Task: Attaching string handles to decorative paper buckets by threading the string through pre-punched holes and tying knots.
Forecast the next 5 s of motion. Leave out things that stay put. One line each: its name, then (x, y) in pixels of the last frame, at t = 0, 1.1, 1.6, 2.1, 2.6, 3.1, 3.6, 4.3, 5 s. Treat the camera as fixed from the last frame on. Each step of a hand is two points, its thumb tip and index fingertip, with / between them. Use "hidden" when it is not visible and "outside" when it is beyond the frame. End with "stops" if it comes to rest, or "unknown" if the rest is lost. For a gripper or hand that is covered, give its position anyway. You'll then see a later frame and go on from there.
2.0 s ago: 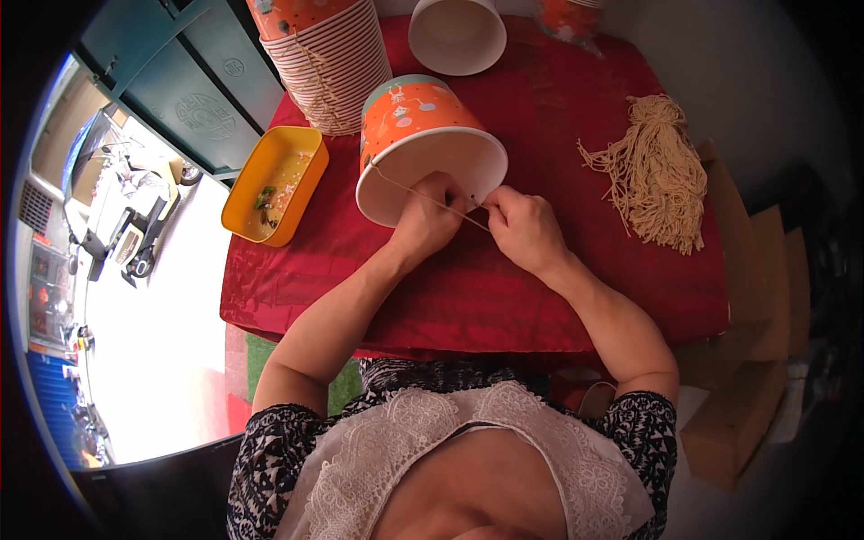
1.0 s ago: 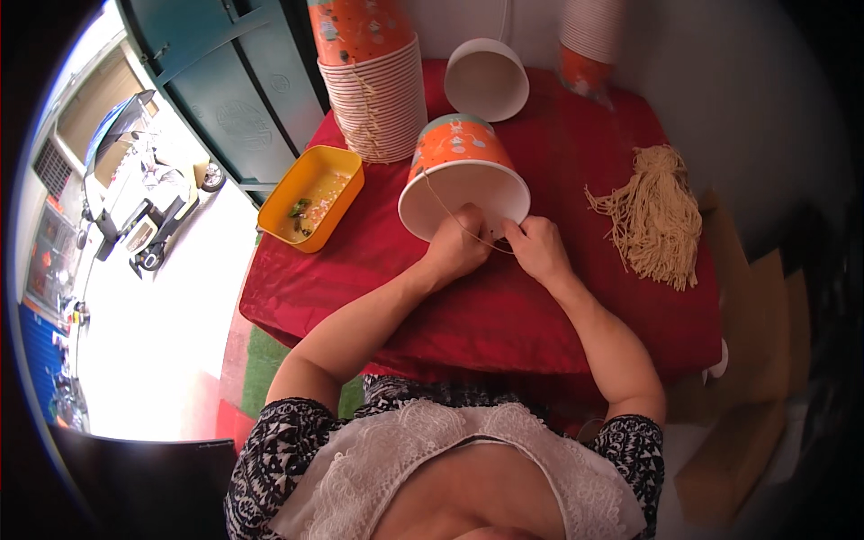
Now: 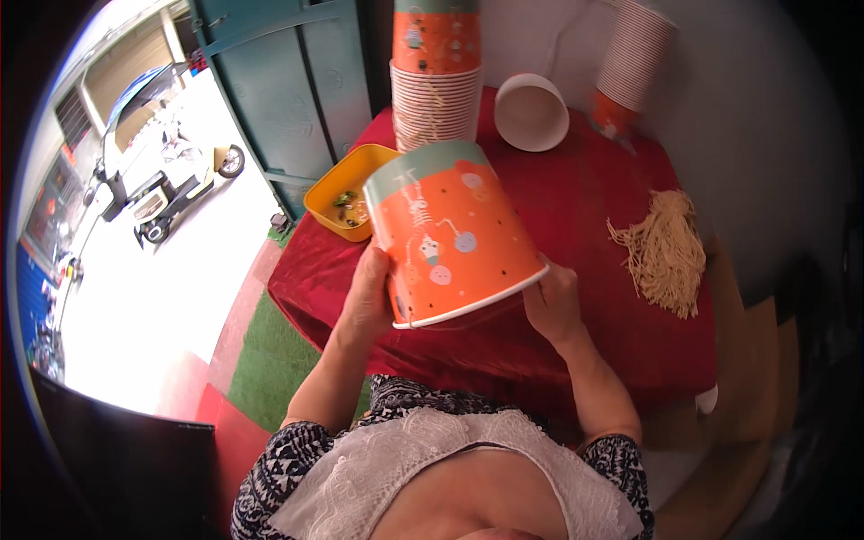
orange patterned paper bucket: (450, 232) (505, 294) (453, 236) (445, 233) (472, 252) (438, 234) (435, 236) (434, 234) (308, 119)
left hand: (371, 249)/(406, 225) (466, 358)/(426, 259) (370, 233)/(422, 225) (383, 243)/(420, 224) (408, 252)/(451, 241) (401, 259)/(381, 228) (378, 272)/(373, 222) (391, 271)/(392, 230) (306, 155)/(252, 133)
right hand: (523, 261)/(524, 271) (523, 312)/(531, 299) (523, 287)/(519, 285) (477, 317)/(469, 270) (453, 320)/(453, 312) (462, 316)/(476, 328) (446, 327)/(459, 337) (439, 328)/(445, 331) (539, 341)/(534, 339)

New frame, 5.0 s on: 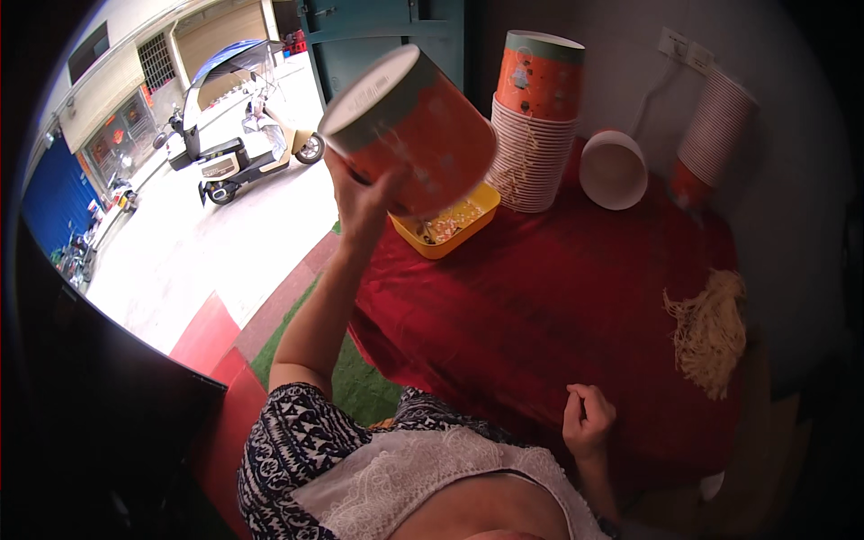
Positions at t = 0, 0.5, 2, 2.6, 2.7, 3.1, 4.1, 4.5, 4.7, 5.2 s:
orange patterned paper bucket: (409, 132) (425, 19) (540, 46) (541, 61) (539, 61) (538, 64) (532, 76) (529, 76) (536, 82) (539, 68)
left hand: (403, 167)/(351, 130) (417, 20)/(383, 14) (551, 57)/(486, 12) (553, 74)/(490, 26) (551, 75)/(488, 27) (549, 77)/(489, 31) (574, 54)/(562, 27) (583, 56)/(568, 46) (590, 62)/(567, 34) (606, 123)/(604, 117)
right hand: (575, 392)/(572, 388) (565, 389)/(565, 383) (562, 392)/(563, 387) (563, 391)/(563, 388) (563, 391)/(563, 387) (562, 392)/(563, 388) (560, 394)/(562, 388) (561, 394)/(562, 389) (565, 392)/(564, 389) (593, 301)/(596, 309)

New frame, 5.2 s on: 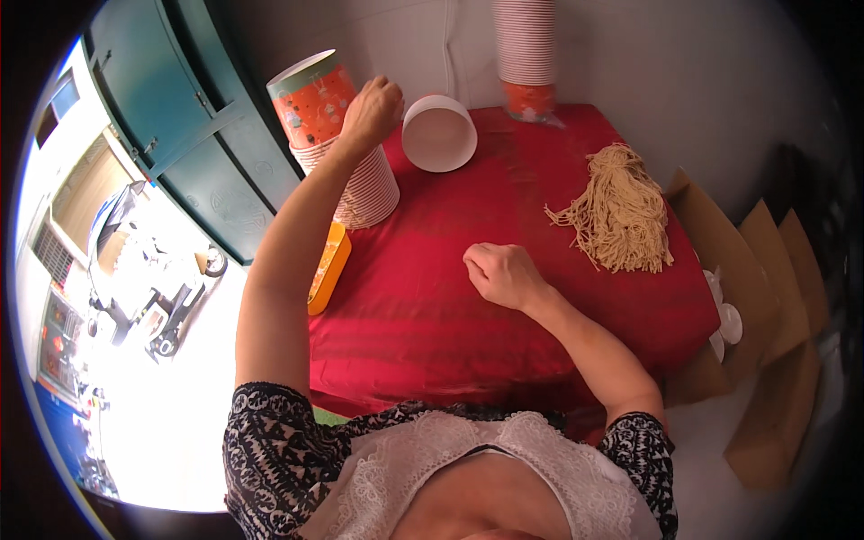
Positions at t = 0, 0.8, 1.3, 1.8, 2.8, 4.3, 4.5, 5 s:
orange patterned paper bucket: (439, 138) (433, 143) (462, 171) (466, 172) (449, 184) (406, 254) stops
short stack of nested paper buckets: (439, 128) (435, 133) (463, 155) (466, 154) (459, 163) stops
left hand: (400, 102)/(395, 98) (404, 124)/(399, 114) (426, 144)/(422, 128) (423, 154)/(420, 150) (396, 185)/(392, 190) (306, 300)/(327, 313) (319, 301)/(340, 314) (339, 319)/(356, 335)
right hand: (470, 262)/(478, 268) (476, 267)/(484, 276) (471, 269)/(479, 276) (469, 272)/(480, 279) (467, 271)/(477, 278) (607, 278)/(609, 277) (605, 274)/(609, 272) (591, 283)/(593, 283)

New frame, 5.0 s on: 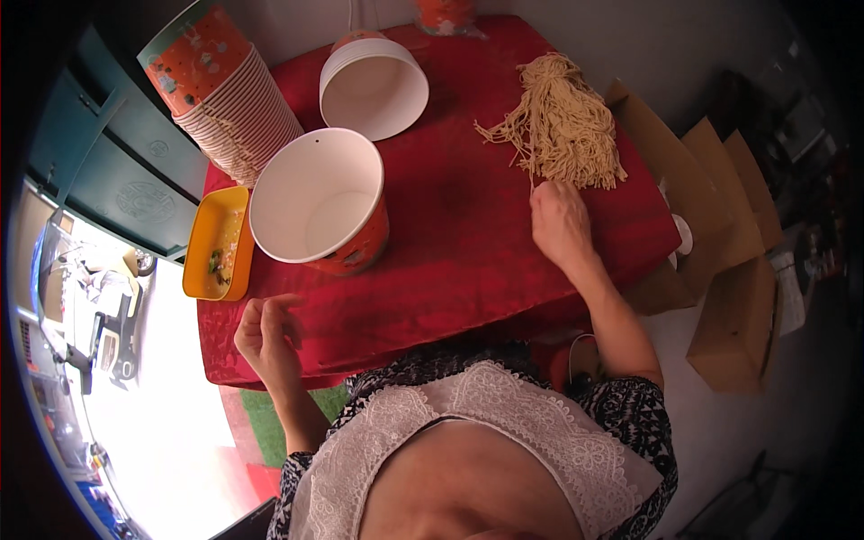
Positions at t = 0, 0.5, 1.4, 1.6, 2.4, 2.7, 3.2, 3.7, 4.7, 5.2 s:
orange patterned paper bucket: (321, 202) (321, 202) (321, 202) (321, 202) (331, 215) (335, 220) (333, 220) (333, 220) (330, 210) (306, 219)
beige string: (532, 178) (467, 219) (486, 240) (483, 243) (487, 237) (480, 239) (476, 239) (476, 236) (478, 221) (482, 218)
left hand: (265, 298)/(287, 310) (402, 283)/(419, 300) (405, 313)/(407, 317) (378, 314)/(380, 317) (332, 269)/(322, 267) (335, 279)/(324, 264) (305, 274)/(295, 268) (311, 272)/(303, 265) (366, 259)/(367, 259) (362, 266)/(359, 266)
right hand: (536, 201)/(539, 201) (432, 292)/(437, 292) (418, 306)/(418, 299) (414, 305)/(419, 303) (431, 284)/(440, 289) (417, 278)/(428, 286) (409, 274)/(422, 282) (403, 270)/(415, 277) (390, 251)/(403, 267) (380, 247)/(395, 275)

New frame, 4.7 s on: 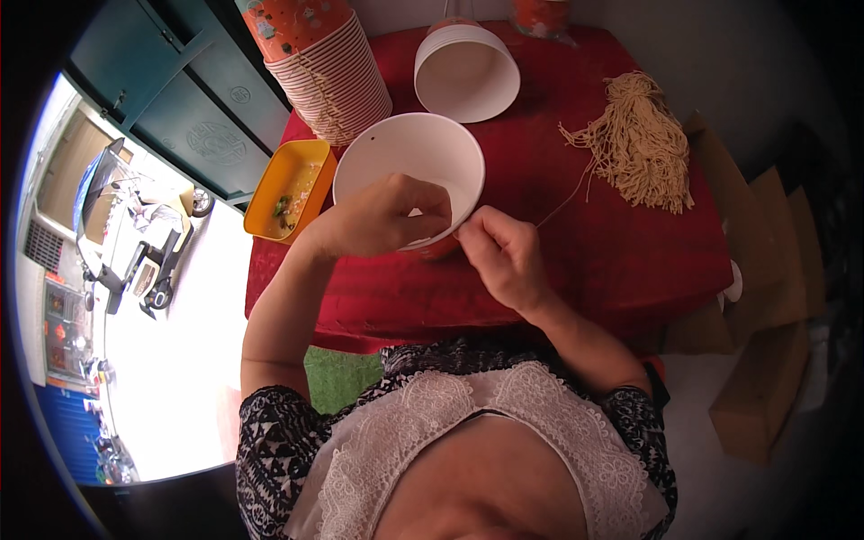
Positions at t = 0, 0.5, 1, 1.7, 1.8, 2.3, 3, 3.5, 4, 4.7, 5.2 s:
orange patterned paper bucket: (410, 175) (385, 180) (391, 159) (397, 157) (398, 155) (404, 152) (413, 147) (411, 147) (406, 148) (404, 148) (399, 149)
beige string: (552, 213) (556, 211) (555, 209) (553, 212) (553, 212) (544, 200) (548, 199) (548, 198) (542, 199) (540, 194) (510, 214)
left hand: (438, 228)/(438, 229) (433, 234)/(430, 233) (429, 192)/(422, 194) (437, 188)/(440, 196) (438, 185)/(441, 194) (443, 184)/(442, 196) (455, 192)/(453, 188) (454, 190)/(450, 189) (452, 189)/(448, 191) (444, 187)/(441, 186) (442, 194)/(438, 189)
right hand: (463, 224)/(472, 244) (453, 219)/(462, 250) (442, 181)/(453, 202) (449, 188)/(468, 195) (451, 189)/(468, 195) (451, 195)/(452, 199) (458, 181)/(455, 181) (462, 188)/(454, 173) (456, 179)/(454, 176) (455, 190)/(457, 194) (430, 272)/(456, 259)

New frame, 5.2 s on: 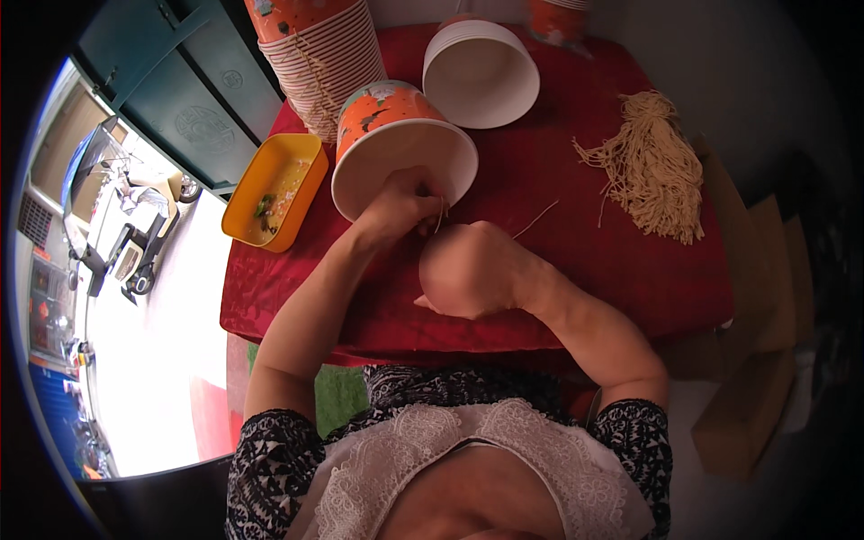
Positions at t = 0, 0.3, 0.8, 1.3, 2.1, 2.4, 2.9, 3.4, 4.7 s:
beige string: (518, 234) (456, 290) (455, 290) (454, 290) (454, 290) (458, 291) (466, 285) stops
left hand: (444, 204)/(440, 198) (439, 208)/(438, 200) (440, 205)/(445, 189) (438, 199)/(442, 181) (442, 200)/(436, 188) (432, 196)/(430, 192) (424, 191)/(421, 191) (440, 190)/(434, 192) (434, 193)/(432, 194)
right hand: (427, 292)/(457, 280) (454, 200)/(466, 204) (456, 187)/(455, 182) (460, 185)/(454, 182) (457, 196)/(453, 186) (456, 204)/(456, 199) (457, 201)/(453, 200) (461, 203)/(451, 197) (462, 193)/(465, 194)

